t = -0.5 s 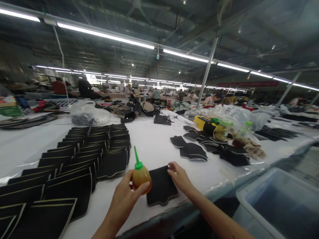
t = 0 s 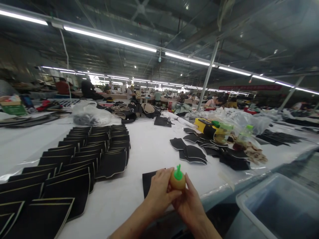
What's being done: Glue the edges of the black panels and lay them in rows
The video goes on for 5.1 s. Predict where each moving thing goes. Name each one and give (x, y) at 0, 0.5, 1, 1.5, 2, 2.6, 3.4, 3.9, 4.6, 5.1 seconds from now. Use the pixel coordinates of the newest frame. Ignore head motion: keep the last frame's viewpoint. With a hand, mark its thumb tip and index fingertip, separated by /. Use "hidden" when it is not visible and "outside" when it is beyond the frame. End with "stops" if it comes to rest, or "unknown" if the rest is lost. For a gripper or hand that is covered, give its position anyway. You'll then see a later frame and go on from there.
glue squeeze bottle with green nozzle: (178, 180) (204, 176) (203, 177) (196, 179) (194, 176) (193, 175) (178, 174) (176, 175) (180, 171) (178, 181)
black fabric panel with pale edge: (152, 184) (158, 185) (153, 184) (147, 182) stops
left hand: (179, 192)/(175, 170) (152, 209)/(168, 201) (155, 197)/(157, 180) (155, 192)/(155, 186) (155, 192)/(155, 186) (155, 184)/(155, 187) (157, 178)/(157, 182) (155, 181)/(158, 182) (154, 183)/(159, 178) (154, 184)/(159, 178)
right hand: (182, 174)/(172, 173) (210, 174)/(207, 171) (206, 173)/(204, 171) (197, 175)/(197, 171) (193, 174)/(196, 168) (190, 176)/(196, 165) (173, 179)/(178, 163) (171, 178)/(174, 163) (176, 175)/(180, 162) (176, 181)/(177, 168)

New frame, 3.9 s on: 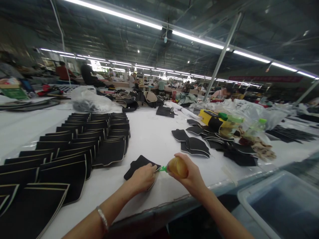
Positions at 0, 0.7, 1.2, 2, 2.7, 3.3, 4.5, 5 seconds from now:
glue squeeze bottle with green nozzle: (176, 168) (181, 165) (178, 175) (179, 175) (182, 172) (183, 167) hidden hidden
black fabric panel with pale edge: (142, 171) (142, 170) (142, 171) (142, 171) (143, 170) (143, 170) (148, 175) (106, 156)
left hand: (153, 172)/(157, 172) (152, 174)/(158, 169) (152, 175)/(158, 169) (153, 175)/(157, 169) (154, 175)/(158, 168) (153, 175)/(157, 168) (138, 170)/(135, 170) (110, 165)/(101, 168)
right hand: (170, 171)/(175, 155) (176, 168)/(181, 154) (175, 175)/(178, 161) (176, 179)/(179, 164) (180, 174)/(183, 161) (180, 167)/(186, 156) unknown

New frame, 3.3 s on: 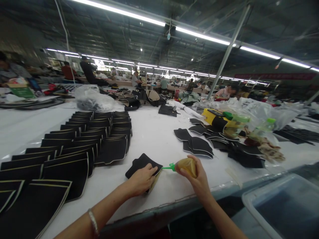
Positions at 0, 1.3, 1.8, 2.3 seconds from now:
glue squeeze bottle with green nozzle: (185, 167) hidden hidden (317, 209)
black fabric panel with pale edge: (144, 170) (149, 175) (107, 155) (103, 157)
left hand: (154, 175)/(159, 168) (140, 170)/(136, 169) (112, 163)/(102, 166) (155, 177)/(155, 174)

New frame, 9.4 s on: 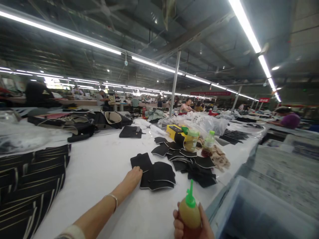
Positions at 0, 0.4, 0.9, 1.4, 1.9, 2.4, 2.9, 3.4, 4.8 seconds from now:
glue squeeze bottle with green nozzle: (190, 212) (178, 213) (159, 191) (182, 179) (172, 188) (167, 188) (163, 192) (162, 191) (137, 194)
black fabric panel with pale edge: (142, 163) (108, 207) (89, 235) (89, 238) (91, 234) (91, 232) (91, 234) (91, 232) (88, 233)
left hand: (135, 175)/(140, 176) (102, 237)/(113, 231) (115, 211)/(116, 198) (87, 204)/(87, 194) (110, 234)/(113, 222) (109, 238)/(111, 230) (109, 238)/(111, 230) (111, 231)/(113, 226) (111, 221)/(119, 214)
right hand: (195, 203)/(180, 204) (181, 203)/(171, 203) (163, 184)/(159, 185) (188, 175)/(174, 173) (177, 184)/(174, 178) (170, 185)/(167, 180) (167, 184)/(165, 182) (161, 189)/(161, 182) (130, 203)/(135, 183)

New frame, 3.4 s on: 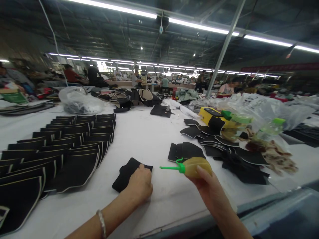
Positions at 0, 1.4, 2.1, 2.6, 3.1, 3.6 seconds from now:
glue squeeze bottle with green nozzle: (196, 168) (169, 162) (170, 168) (170, 169) (168, 178) (169, 175)
left hand: (146, 182)/(147, 179) (145, 175)/(151, 173) (145, 176)/(152, 169) stops
right hand: (196, 166)/(195, 159) (162, 167)/(167, 152) (164, 172)/(168, 156) (165, 177)/(169, 161) (164, 184)/(168, 165) (165, 182)/(168, 164)

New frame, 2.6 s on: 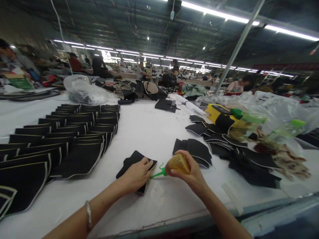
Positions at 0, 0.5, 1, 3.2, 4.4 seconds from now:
glue squeeze bottle with green nozzle: (177, 166) (174, 175) (175, 172) hidden (264, 181)
black fabric panel with pale edge: (136, 169) (137, 170) (137, 169) (72, 169) (72, 169)
left hand: (151, 169)/(156, 163) (151, 171)/(156, 164) (152, 171)/(156, 163) (67, 179)/(64, 188) (204, 177)/(209, 172)
right hand: (171, 173)/(176, 157) (170, 180)/(174, 161) (171, 178)/(174, 160) unknown

